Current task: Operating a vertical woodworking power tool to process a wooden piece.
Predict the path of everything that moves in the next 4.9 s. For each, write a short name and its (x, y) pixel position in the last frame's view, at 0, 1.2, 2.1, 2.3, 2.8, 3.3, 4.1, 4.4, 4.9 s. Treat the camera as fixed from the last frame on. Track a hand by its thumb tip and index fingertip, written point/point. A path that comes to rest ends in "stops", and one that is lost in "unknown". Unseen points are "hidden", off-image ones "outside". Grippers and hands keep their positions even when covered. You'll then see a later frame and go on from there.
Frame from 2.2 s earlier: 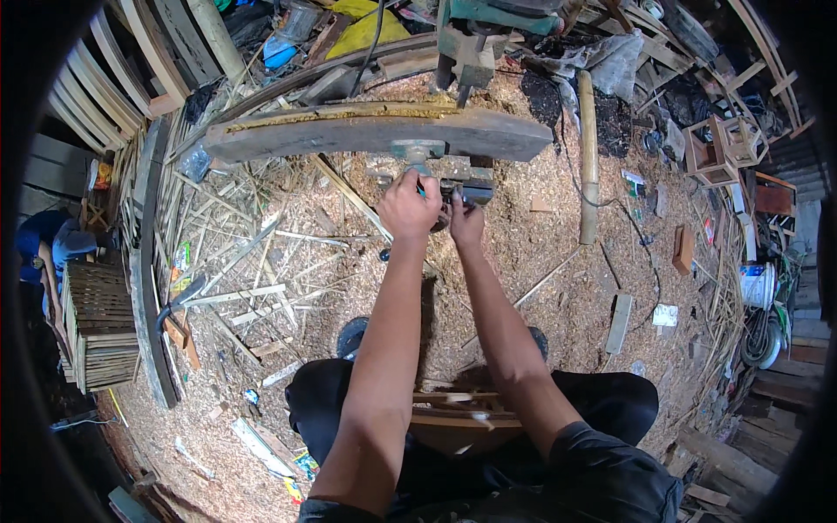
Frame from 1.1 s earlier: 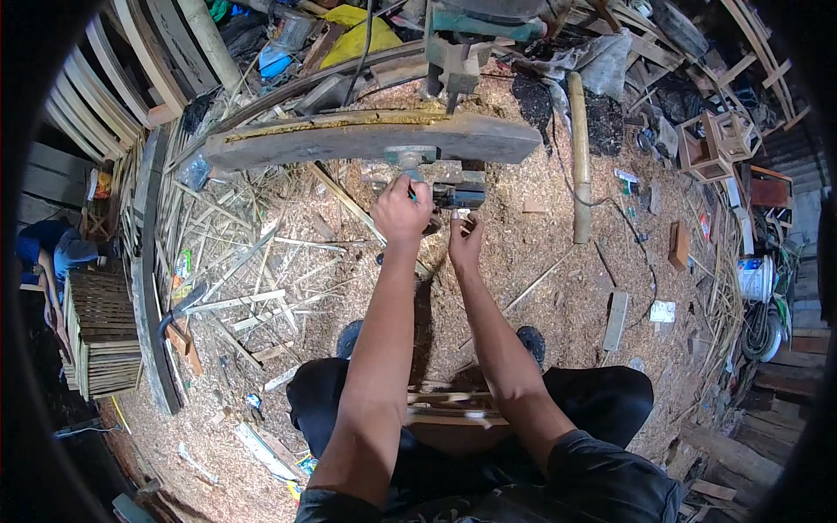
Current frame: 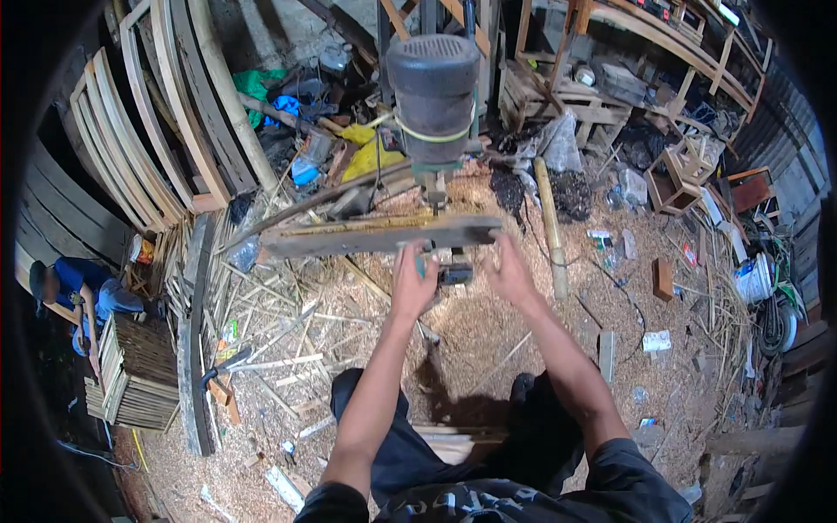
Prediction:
mortising machine motor head: (433, 98) (433, 98) (452, 108) (453, 110) (450, 121) (453, 104) stops
long feed lever with black grip: (469, 29) (469, 29) (474, 17) (474, 23) (486, 77) (492, 90) (496, 95) (495, 104) (497, 125)
right hand: (486, 256)/(495, 232) (467, 186)/(486, 148) (458, 26)/(468, 33) outside/(466, 10) outside/(475, 9) (503, 6)/(490, 26) (509, 23)/(496, 33) (515, 34)/(503, 43) (525, 73)/(514, 85)

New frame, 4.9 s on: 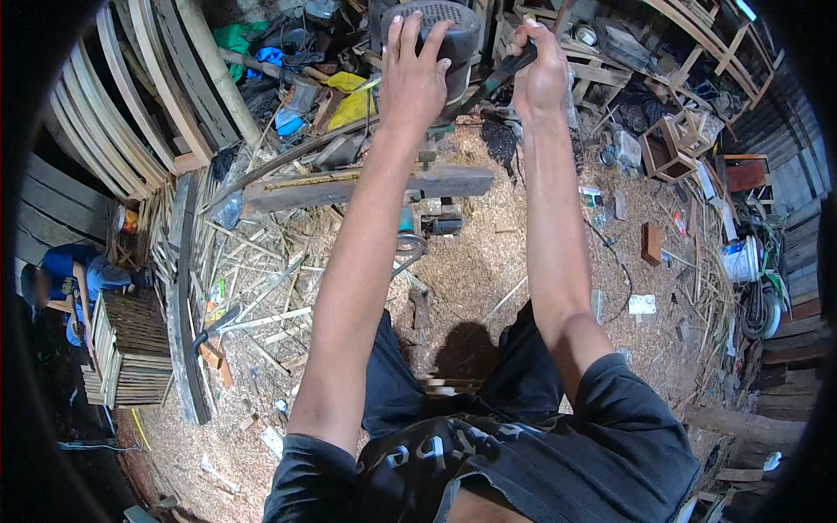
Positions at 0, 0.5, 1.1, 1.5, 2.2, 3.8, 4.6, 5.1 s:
mortising machine motor head: (455, 55) (454, 57) (456, 55) (450, 52) (434, 57) stops
long feed lever with black grip: (501, 76) (489, 109) (497, 54) (499, 12) stops
round metal handwheel: (409, 245) (409, 245) (409, 245) (409, 245) (411, 245) (394, 241) stops
left hand: (445, 60)/(450, 23) (445, 65)/(448, 30) (452, 47)/(457, 8) (444, 44)/(445, 3) (407, 234)/(396, 232) (398, 276)/(400, 279) (392, 268)/(391, 282) (387, 275)/(387, 282)
right hand: (532, 25)/(520, 36) (538, 88)/(527, 103) outside (486, 48)/(491, 45) (430, 239)/(432, 235) (421, 230)/(428, 227) stops

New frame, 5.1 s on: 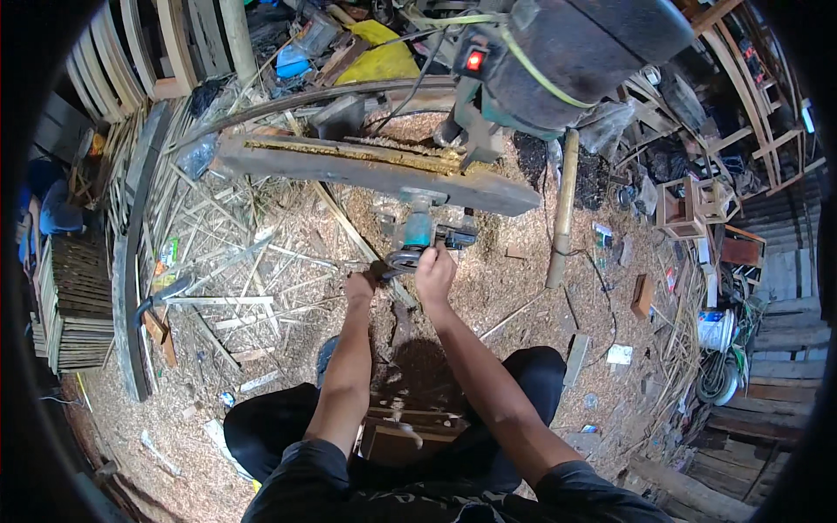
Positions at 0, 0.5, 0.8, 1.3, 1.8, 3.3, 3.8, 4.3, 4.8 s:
mortising machine motor head: (575, 55) (575, 55) (575, 55) (568, 53) (579, 56) (593, 53) (602, 48) (592, 48) (585, 52)
long feed lever with black grip: hidden hidden hidden (697, 1) outside (734, 187) (709, 207) (688, 92) (617, 31)
round metal handwheel: (408, 259) (428, 275) stops
black crank handle with knob: (382, 275) (392, 291) stops
left hand: (367, 271)/(365, 278) (372, 236)/(367, 223) (572, 68)/(566, 16) outside outside (624, 65)/(625, 5) (625, 76)/(626, 16) (633, 61)/(642, 8) (633, 42)/outside
right hand: (432, 246)/(433, 246) (475, 222)/(466, 227) (614, 128)/(593, 125) outside outside (739, 103)/(702, 100) (726, 197)/(691, 195) (737, 82)/(692, 57) (634, 40)/(613, 41)

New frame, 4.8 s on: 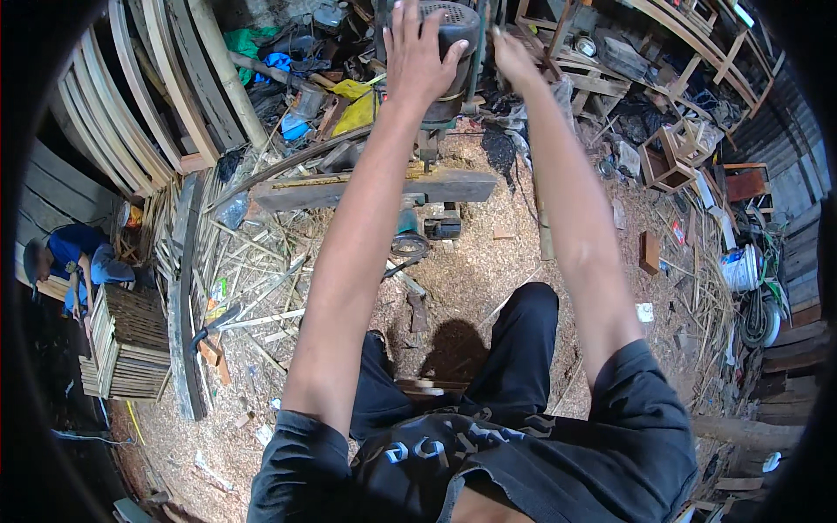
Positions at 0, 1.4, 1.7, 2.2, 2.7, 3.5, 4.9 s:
long feed lever with black grip: (485, 33) (485, 33) (485, 33) (485, 33) (485, 33) (485, 33) (493, 71)
round metal handwheel: (409, 246) (394, 238) (395, 237) (398, 239) (401, 238) (412, 246) (412, 246)
left hand: (457, 44)/(437, 15) (389, 279)/(381, 284) (386, 277)/(385, 286) (384, 273)/(382, 281) (386, 273)/(382, 282) (398, 39)/(391, 26) (435, 57)/(422, 25)
right hand: (495, 33)/(490, 40) (409, 248)/(419, 238) (410, 248)/(420, 238) (412, 247)/(424, 239) (412, 247)/(423, 239) (496, 58)/(485, 63) (526, 9)/(501, 22)

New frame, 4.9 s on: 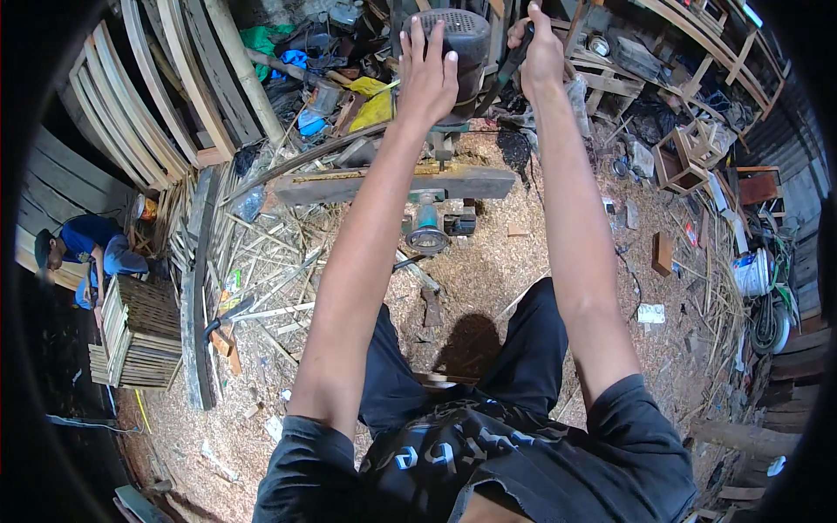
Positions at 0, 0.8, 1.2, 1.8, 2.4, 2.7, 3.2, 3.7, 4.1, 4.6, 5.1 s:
mortising machine motor head: (463, 63) (462, 67) (459, 61) (465, 55) (445, 79) stops
long feed lever with black grip: (507, 68) (505, 108) (503, 112) (506, 52) hidden hidden hidden hidden hidden hidden hidden
left hand: (451, 53)/(438, 23) (450, 80)/(435, 38) unknown
right hand: (538, 7)/(515, 20) (539, 91)/(521, 106) (542, 112)/(526, 126) (545, 10)/(511, 10) (460, 202)/(466, 197) (415, 238)/(416, 230) (421, 240)/(416, 234) (423, 241)/(419, 234) (423, 242)/(418, 235) (421, 242)/(418, 235) (454, 222)/(452, 218)

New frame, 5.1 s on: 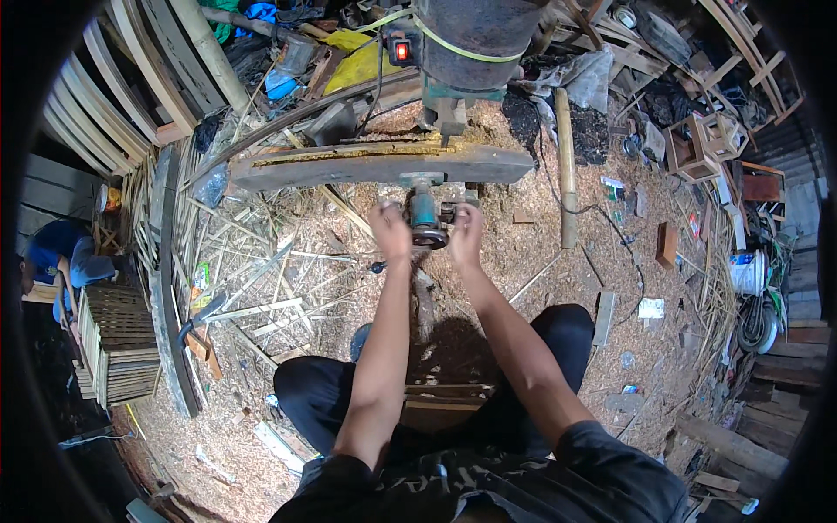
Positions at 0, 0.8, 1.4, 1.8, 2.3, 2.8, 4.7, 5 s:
left hand: (390, 205)/(392, 208) (416, 199)/(409, 200) (415, 198)/(411, 200) (417, 200)/(413, 201) (418, 201)/(414, 196) (419, 204)/(417, 200) stops
right hand: (455, 214)/(452, 207) (453, 218)/(461, 221) (456, 218)/(457, 226) (447, 222)/(463, 218) (461, 208)/(455, 220) (454, 210)/(445, 217) (452, 212)/(461, 210) (454, 211)/(452, 218)

